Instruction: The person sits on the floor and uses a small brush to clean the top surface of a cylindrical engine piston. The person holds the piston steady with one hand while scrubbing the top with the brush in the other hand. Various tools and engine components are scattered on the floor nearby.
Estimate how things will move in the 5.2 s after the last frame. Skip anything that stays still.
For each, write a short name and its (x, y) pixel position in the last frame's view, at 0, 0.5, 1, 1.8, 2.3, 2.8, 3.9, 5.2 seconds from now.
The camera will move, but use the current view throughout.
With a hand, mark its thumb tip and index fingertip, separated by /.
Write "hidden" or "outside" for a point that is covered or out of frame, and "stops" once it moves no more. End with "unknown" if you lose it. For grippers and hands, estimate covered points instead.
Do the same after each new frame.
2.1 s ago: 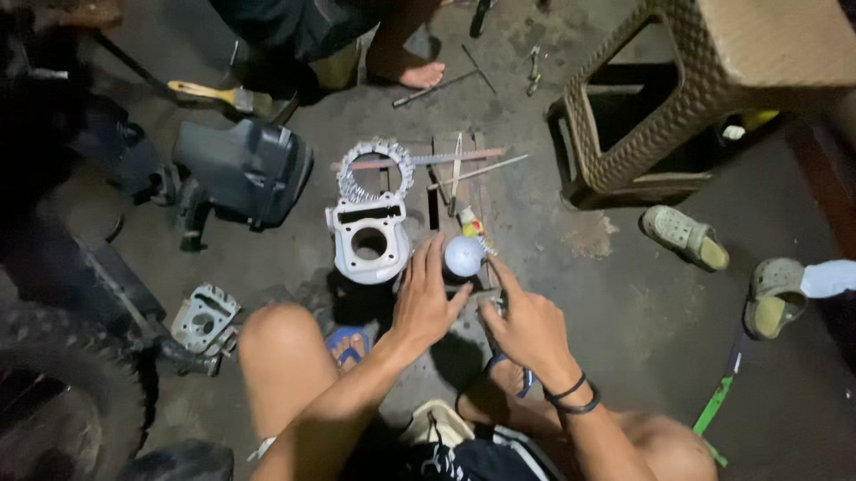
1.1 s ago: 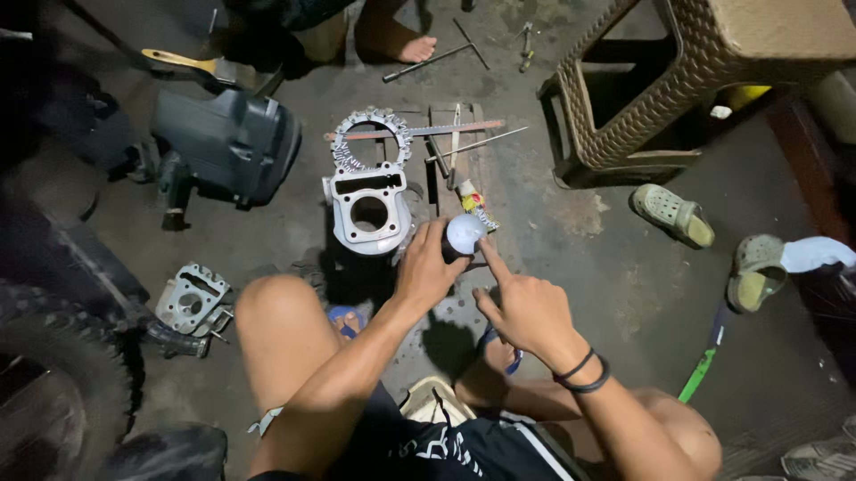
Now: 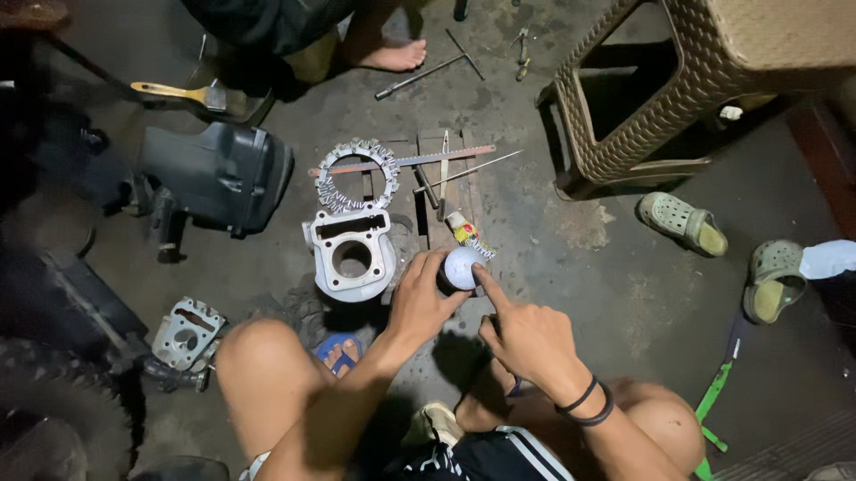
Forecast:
right hand: (491, 326)/(483, 272) (487, 344)/(477, 290) (498, 340)/(481, 288) (496, 337)/(478, 291) (493, 325)/(476, 282) (496, 325)/(482, 280) (488, 316)/(469, 276) (490, 317)/(472, 274)

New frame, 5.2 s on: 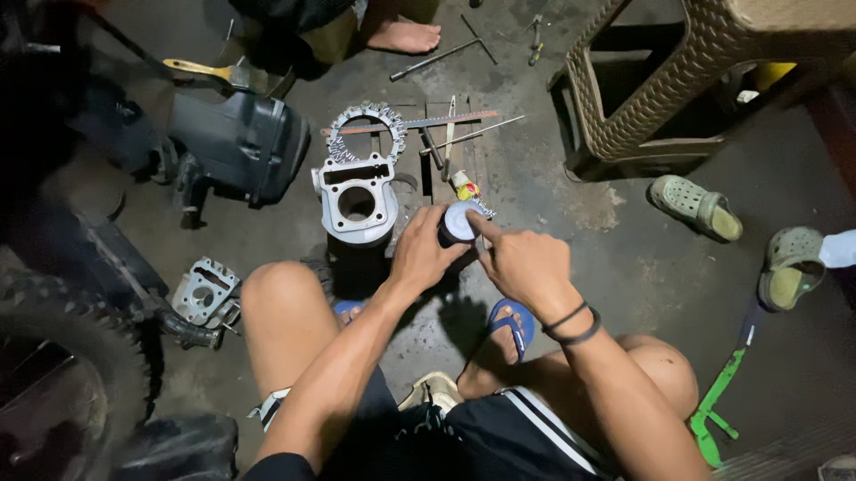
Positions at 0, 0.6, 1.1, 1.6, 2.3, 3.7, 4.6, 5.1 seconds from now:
right hand: (487, 255)/(471, 217) (491, 261)/(476, 227) (477, 256)/(461, 223) (493, 259)/(478, 221) (478, 264)/(467, 226) (471, 272)/(462, 226) (486, 272)/(475, 232) (476, 259)/(469, 218)

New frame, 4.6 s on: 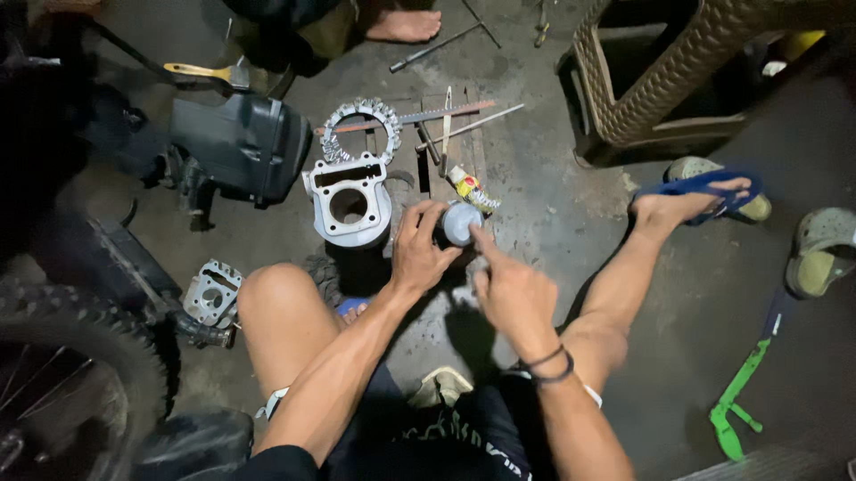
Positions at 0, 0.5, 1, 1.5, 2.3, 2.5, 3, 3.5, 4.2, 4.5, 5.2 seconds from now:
right hand: (486, 271)/(474, 229) (475, 258)/(467, 215) (473, 276)/(459, 235) (483, 275)/(474, 227) (483, 263)/(472, 221) (471, 264)/(463, 226) (482, 258)/(474, 221) (470, 263)/(458, 222) (473, 251)/(471, 219) (477, 270)/(470, 226) (477, 270)/(463, 229)

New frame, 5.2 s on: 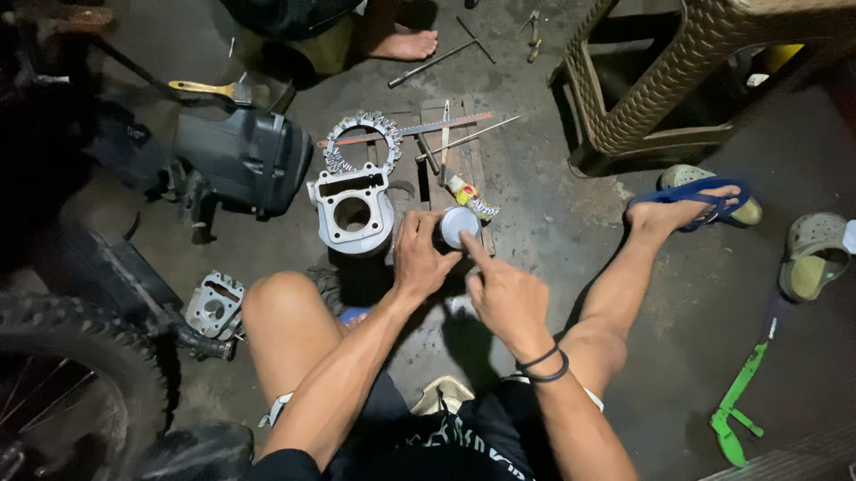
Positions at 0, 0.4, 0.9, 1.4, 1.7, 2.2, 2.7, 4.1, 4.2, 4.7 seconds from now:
right hand: (477, 275)/(464, 235) (484, 277)/(472, 236) (481, 260)/(470, 216) (470, 270)/(457, 232) (480, 270)/(469, 227) (475, 278)/(463, 242) (487, 275)/(475, 232) (490, 271)/(480, 229) (486, 259)/(477, 220) (473, 270)/(463, 229)

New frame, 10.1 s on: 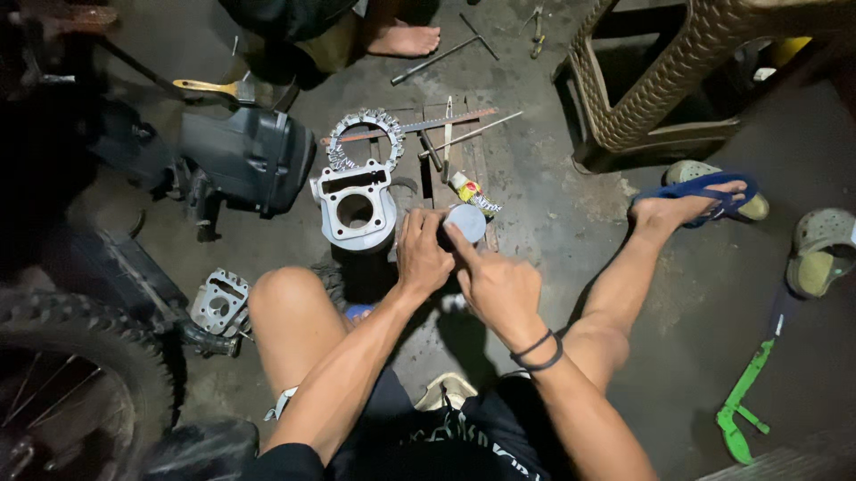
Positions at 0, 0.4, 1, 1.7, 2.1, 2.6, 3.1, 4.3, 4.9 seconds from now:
left hand: (448, 239)/(442, 221) (453, 240)/(444, 221) (461, 246)/(446, 218) (464, 243)/(446, 219) (463, 248)/(445, 220) (464, 248)/(441, 232) (457, 247)/(444, 220) (465, 237)/(443, 223) (462, 248)/(444, 221)
right hand: (466, 271)/(449, 229) (471, 269)/(456, 234) (483, 269)/(469, 228) (483, 274)/(469, 240) (485, 283)/(470, 241) (487, 268)/(478, 228) (477, 269)/(463, 233) (480, 274)/(465, 229) (487, 272)/(477, 232)

